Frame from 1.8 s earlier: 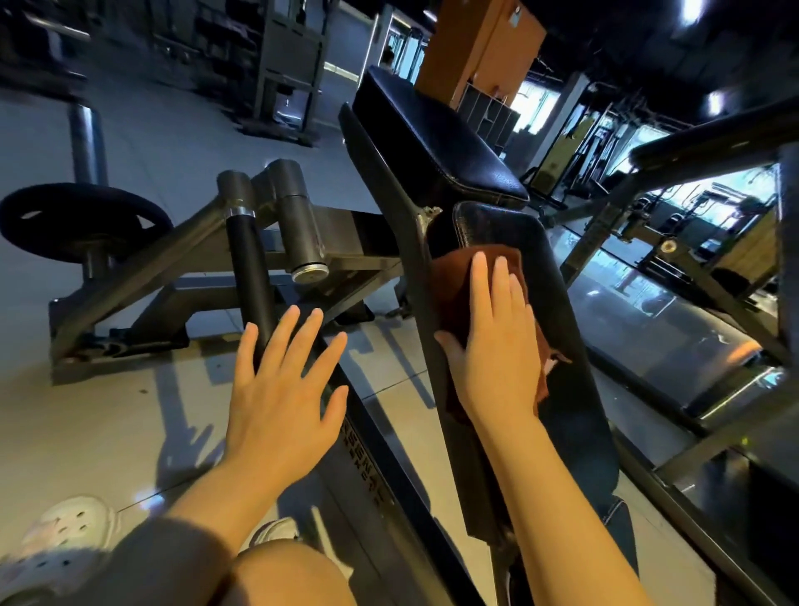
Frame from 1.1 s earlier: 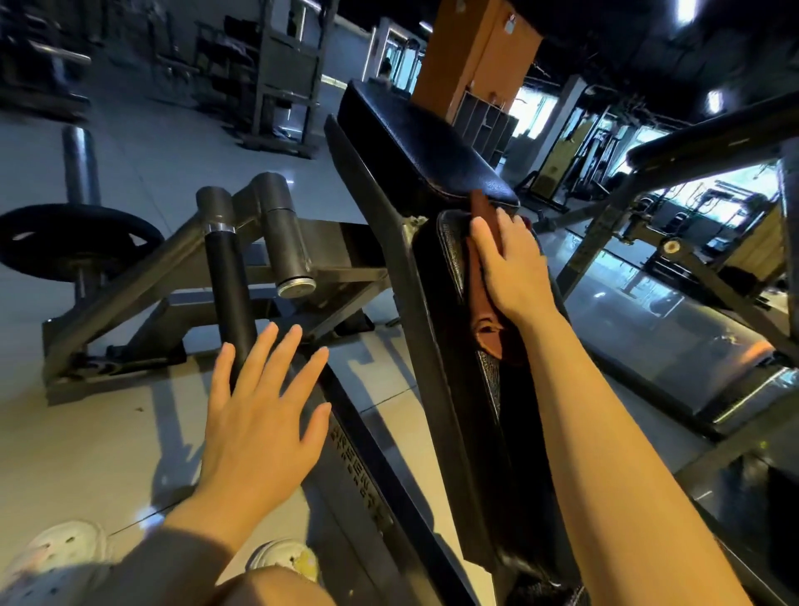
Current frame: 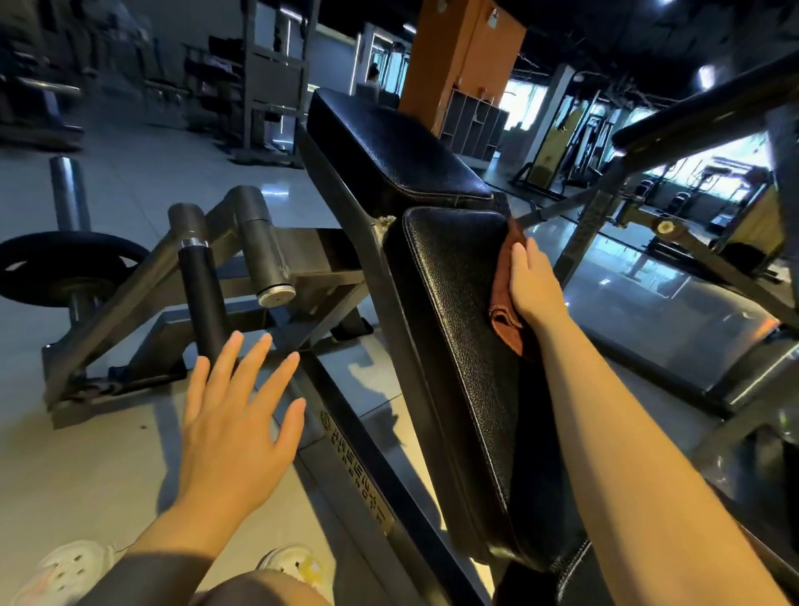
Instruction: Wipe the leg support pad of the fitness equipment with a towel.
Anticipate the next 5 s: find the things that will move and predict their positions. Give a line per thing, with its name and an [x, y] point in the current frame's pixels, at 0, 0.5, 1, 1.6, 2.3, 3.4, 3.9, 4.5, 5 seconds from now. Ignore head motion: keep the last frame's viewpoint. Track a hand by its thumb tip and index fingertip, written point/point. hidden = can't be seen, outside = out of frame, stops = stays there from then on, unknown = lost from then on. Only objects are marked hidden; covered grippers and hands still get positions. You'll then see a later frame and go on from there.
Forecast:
reddish-brown towel: [507, 290] [490, 411] [449, 292] [514, 334] [478, 253] [521, 427] [471, 303] [524, 449] [481, 277]
left hand: [300, 398]/[290, 358] [299, 400]/[284, 362] [298, 390]/[282, 351] [304, 407]/[293, 368] [305, 406]/[293, 364] [332, 434]/[311, 395] [319, 423]/[308, 385] [314, 409]/[301, 379] [316, 404]/[302, 376]
right hand: [514, 241]/[516, 246] [493, 391]/[504, 344] [427, 262]/[462, 232] [512, 304]/[552, 298] [445, 211]/[483, 200] [460, 402]/[503, 347] [448, 271]/[478, 238] [469, 439]/[520, 383] [473, 239]/[477, 233]

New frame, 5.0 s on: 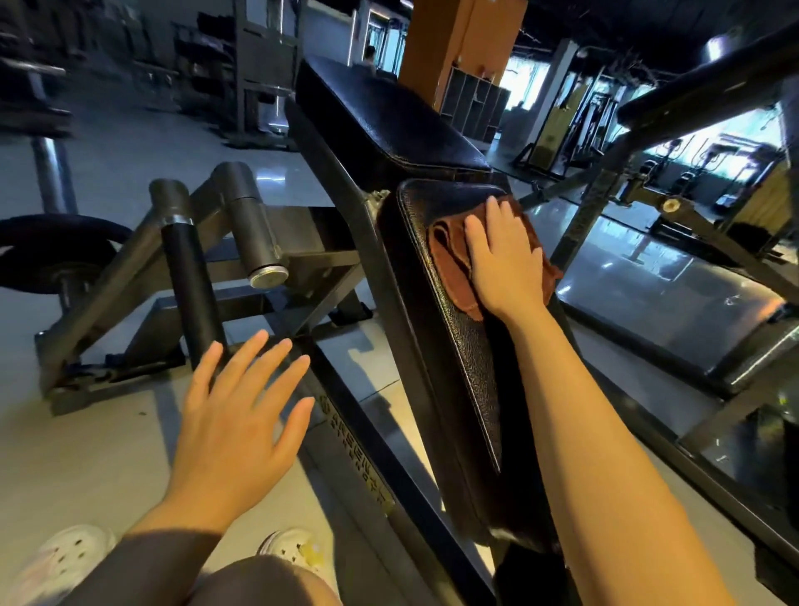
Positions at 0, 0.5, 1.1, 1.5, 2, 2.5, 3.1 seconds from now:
reddish-brown towel: [481, 254] [480, 403] [485, 386] [443, 254] [499, 419] [460, 264] [578, 578]
left hand: [308, 387]/[294, 359] [304, 393]/[289, 359] [309, 394]/[297, 360] [312, 396]/[301, 351] [300, 395]/[287, 351] [298, 392]/[287, 349] [346, 443]/[342, 391]
right hand: [471, 212]/[477, 207] [435, 385]/[490, 327] [428, 396]/[502, 343] [381, 243]/[436, 175] [455, 409]/[509, 348] [449, 218]/[472, 189] [570, 539]/[613, 490]

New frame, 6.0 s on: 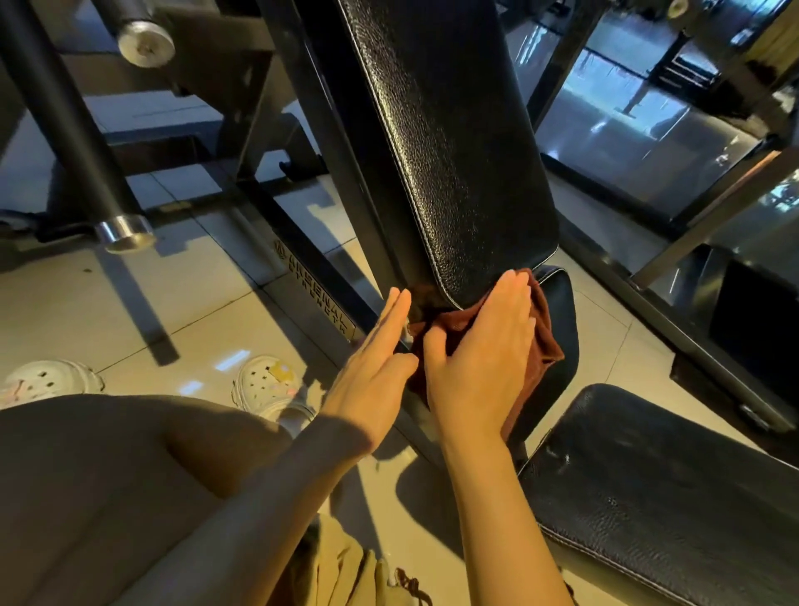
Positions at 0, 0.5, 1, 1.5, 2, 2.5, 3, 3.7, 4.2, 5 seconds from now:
reddish-brown towel: hidden [496, 358] [487, 349] [487, 350] [485, 409] [529, 313] [488, 420] [499, 413] [486, 516] [479, 435]

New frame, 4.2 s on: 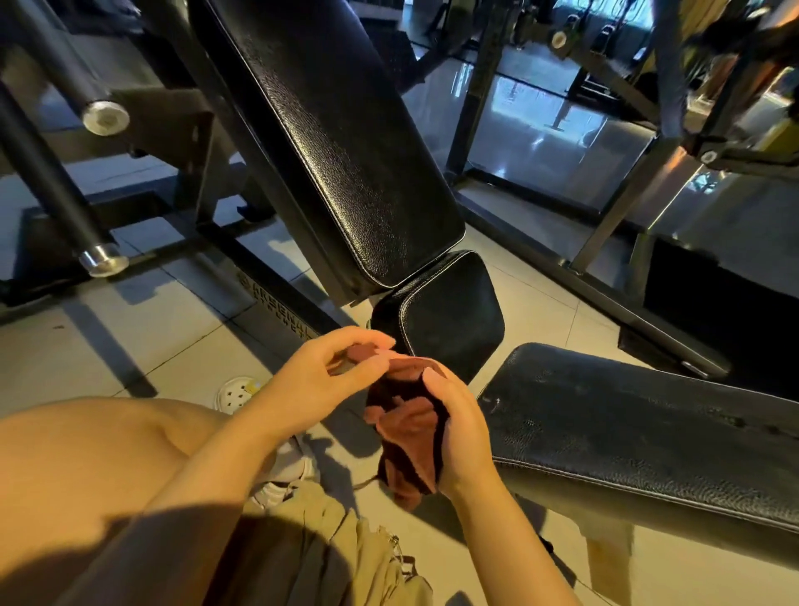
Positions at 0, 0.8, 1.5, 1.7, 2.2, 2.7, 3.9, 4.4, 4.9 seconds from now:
reddish-brown towel: [407, 422] [387, 357] [426, 343] [466, 323] [421, 320] [438, 354] [408, 322] [413, 350] [325, 180]
left hand: [387, 360]/[401, 340] [413, 298]/[420, 290] [366, 318]/[366, 308] [346, 302]/[330, 262] [340, 294]/[325, 268] [338, 293]/[328, 268] [308, 287]/[302, 255] [324, 293]/[319, 259] [263, 212]/[264, 193]
right hand: [409, 370]/[387, 373] [415, 369]/[420, 321] [423, 312]/[452, 290] [463, 276]/[485, 271] [397, 287]/[441, 264] [458, 311]/[488, 305] [395, 294]/[443, 250] [408, 260]/[407, 322] [272, 150]/[332, 77]

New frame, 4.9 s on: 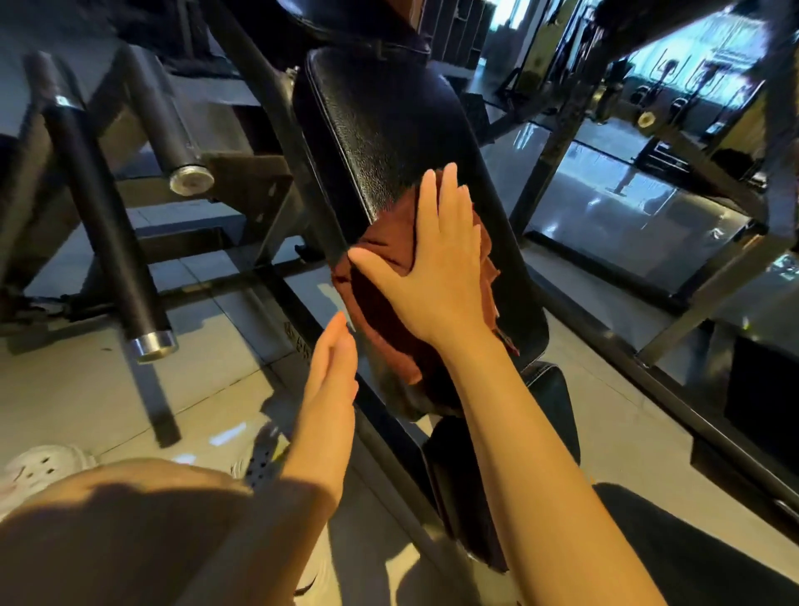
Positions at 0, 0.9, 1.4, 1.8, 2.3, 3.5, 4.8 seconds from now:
reddish-brown towel: [406, 281] [369, 197] [387, 264] [370, 129] [462, 274] [442, 246] [422, 147]
left hand: [336, 332]/[338, 295] [260, 183]/[271, 164] [202, 200]/[188, 160] [185, 196]/[176, 152] [217, 221]/[219, 182] [213, 246]/[217, 207] [227, 263]/[220, 228]
right hand: [354, 247]/[432, 173] [307, 154]/[382, 74] [334, 220]/[417, 159] [318, 34]/[372, 26] [435, 187]/[476, 194] [411, 159]/[463, 167] [392, 60]/[409, 73]

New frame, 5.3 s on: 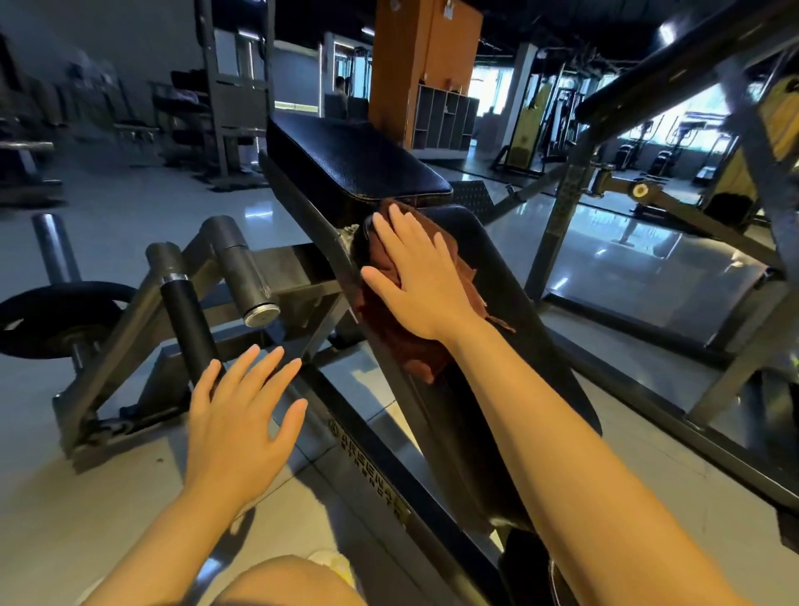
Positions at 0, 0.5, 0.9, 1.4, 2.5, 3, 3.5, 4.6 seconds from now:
reddish-brown towel: [412, 294] [518, 440] [418, 295] [508, 480] [552, 457] [505, 452] outside outside
left hand: [302, 399]/[294, 365] [307, 425]/[301, 385] [304, 409]/[296, 372] [301, 418]/[290, 375] [327, 425]/[311, 384] [385, 480]/[382, 432] [480, 597]/[479, 540] outside
right hand: [365, 263]/[377, 211] [488, 385]/[526, 345] [351, 279]/[407, 211] [454, 502]/[511, 413] [536, 410]/[556, 369] [439, 463]/[475, 382] outside outside

